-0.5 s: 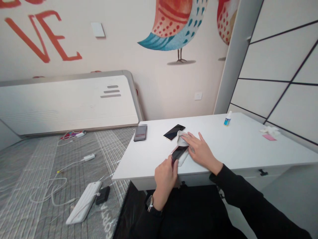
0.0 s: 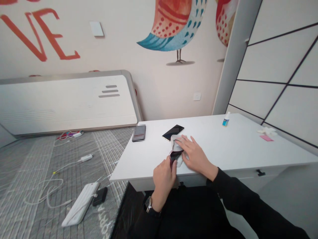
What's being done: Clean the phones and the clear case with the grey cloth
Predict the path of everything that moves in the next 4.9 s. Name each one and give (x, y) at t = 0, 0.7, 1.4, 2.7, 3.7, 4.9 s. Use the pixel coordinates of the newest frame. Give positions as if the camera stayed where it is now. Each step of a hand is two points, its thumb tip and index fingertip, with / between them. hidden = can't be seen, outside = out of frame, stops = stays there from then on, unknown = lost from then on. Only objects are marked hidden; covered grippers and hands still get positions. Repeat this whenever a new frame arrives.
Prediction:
lilac phone with black screen: (177, 155) (177, 153) (176, 156) (179, 140) hidden (180, 147)
left hand: (174, 161)/(171, 159) (174, 161)/(171, 159) (173, 162)/(171, 161) (168, 150)/(171, 149) (181, 154)/(177, 152) (182, 148)/(179, 151)
right hand: (184, 153)/(174, 141) (183, 155)/(174, 145) (179, 158)/(173, 145) (178, 144)/(168, 139) (177, 146)/(168, 143) (182, 135)/(177, 135)

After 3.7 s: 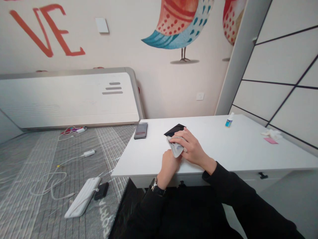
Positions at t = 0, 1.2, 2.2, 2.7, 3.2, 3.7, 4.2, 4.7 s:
lilac phone with black screen: hidden (181, 146) (187, 141) (183, 144) (178, 141) (176, 153) (181, 152) (179, 160)
grey cloth: (176, 147) (183, 139) (176, 144) (188, 130) (183, 128) (180, 145) (174, 146) (171, 150)
left hand: (182, 154)/(178, 152) (183, 148)/(181, 151) (179, 149)/(178, 152) (181, 148)/(179, 151) (179, 141)/(181, 143) (181, 147)/(183, 153) (178, 150)/(182, 158) (172, 139)/(165, 127)
right hand: (179, 146)/(170, 142) (185, 135)/(179, 135) (187, 156)/(175, 139) (193, 152)/(182, 133) (189, 148)/(179, 129) (187, 149)/(176, 138) (182, 158)/(168, 150) (183, 175)/(176, 148)

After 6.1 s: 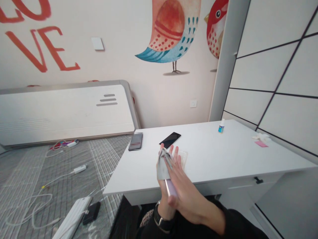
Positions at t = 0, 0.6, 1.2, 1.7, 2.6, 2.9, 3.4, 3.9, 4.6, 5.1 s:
lilac phone with black screen: (169, 179) (171, 182) (165, 177) (167, 163) (163, 164) (172, 179) (170, 181) (162, 168) (174, 160) (178, 165)
grey cloth: (164, 165) (163, 170) (167, 166) (178, 188) (155, 182) (168, 164) (165, 165) (160, 194) (191, 140) (187, 146)
left hand: (157, 155)/(158, 146) (159, 152)/(164, 143) (155, 156)/(158, 150) (158, 151)/(150, 142) (146, 157)/(158, 145) (160, 156)/(173, 149) (159, 155)/(174, 147) (150, 152)/(163, 143) (178, 150)/(175, 145) (179, 157)/(178, 149)
right hand: (167, 215)/(163, 163) (164, 230)/(162, 167) (169, 199)/(161, 160) (176, 171)/(169, 171) outside/(154, 174) (162, 203)/(165, 160) (163, 222)/(162, 165) outside/(156, 184) (187, 143)/(188, 141) (182, 144)/(182, 144)

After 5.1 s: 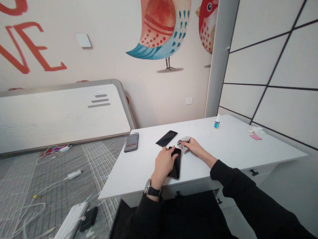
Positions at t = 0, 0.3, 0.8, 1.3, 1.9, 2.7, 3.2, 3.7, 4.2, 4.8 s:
lilac phone with black screen: (175, 163) (174, 164) (173, 161) (170, 160) (171, 160) (169, 161) (169, 162) (168, 162) (170, 164) (183, 154)
grey cloth: (184, 143) (184, 145) (192, 143) (187, 149) (186, 148) (185, 148) (185, 148) (185, 148) (185, 149) (188, 149)
left hand: (176, 155)/(175, 147) (175, 154)/(177, 149) (178, 170)/(172, 159) (173, 168)/(173, 158) (175, 170)/(172, 154) (170, 173)/(167, 157) (168, 171)/(166, 156) (167, 172)/(164, 157) (168, 179)/(164, 166) (171, 162)/(170, 151)
right hand: (179, 142)/(179, 142) (180, 141)/(180, 141) (187, 135)/(187, 134) (178, 148)/(181, 150) (178, 150)/(181, 151) (179, 150)/(181, 151) (179, 151)/(182, 151) (178, 150)/(182, 151) (178, 151)/(182, 151) (181, 155)/(181, 147)

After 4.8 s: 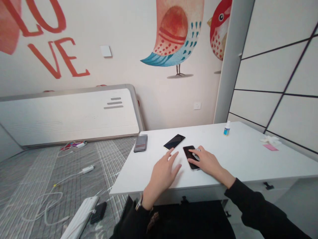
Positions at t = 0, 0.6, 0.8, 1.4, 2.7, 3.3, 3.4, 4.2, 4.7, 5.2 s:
lilac phone with black screen: (192, 157) (199, 151) stops
grey cloth: (197, 154) (207, 142) (202, 145) (193, 152) (187, 159) (183, 162) (181, 165) (175, 174) (177, 171) (190, 162)
white phone with black screen: (174, 141) (173, 144) (175, 157) (182, 166) (179, 173) (177, 173) (177, 175) (182, 169) (181, 169) (180, 172)
left hand: (180, 165)/(179, 153) (172, 152)/(169, 149) (165, 160)/(168, 156) (179, 175)/(171, 169) (180, 183)/(167, 160) (177, 182)/(164, 159) (177, 182)/(164, 159) (173, 182)/(165, 159) (178, 181)/(166, 159) (181, 183)/(167, 159)
right hand: (189, 159)/(190, 151) (204, 144)/(205, 135) (203, 145)/(203, 137) (193, 153)/(188, 150) (177, 179)/(176, 167) (174, 183)/(172, 170) (173, 188)/(171, 168) (168, 203)/(165, 180) (173, 192)/(170, 171) (179, 185)/(181, 165)

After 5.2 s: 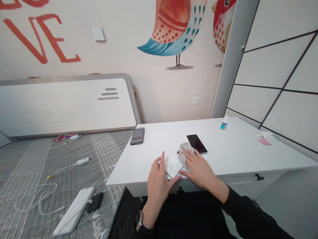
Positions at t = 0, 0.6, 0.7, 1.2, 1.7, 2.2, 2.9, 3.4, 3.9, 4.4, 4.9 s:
grey cloth: (186, 154) (184, 157) (175, 164) (176, 162) (181, 158) (174, 170) (177, 173) (177, 175) (183, 155) (174, 181) (183, 172)
left hand: (177, 174)/(163, 152) (175, 174)/(163, 152) (172, 174)/(164, 152) (173, 175)/(164, 153) (173, 175)/(164, 153) (165, 173)/(165, 153) (168, 173)/(166, 153) (169, 175)/(166, 153) (173, 175)/(165, 153) (166, 174)/(166, 153) (171, 176)/(166, 153)
right hand: (175, 176)/(177, 158) (174, 181)/(175, 161) (172, 194)/(170, 166) (172, 185)/(169, 163) (173, 180)/(172, 158) (170, 191)/(166, 167) (177, 188)/(170, 168) (176, 190)/(170, 164) (177, 179)/(175, 158) (175, 200)/(170, 169) (179, 190)/(175, 163)

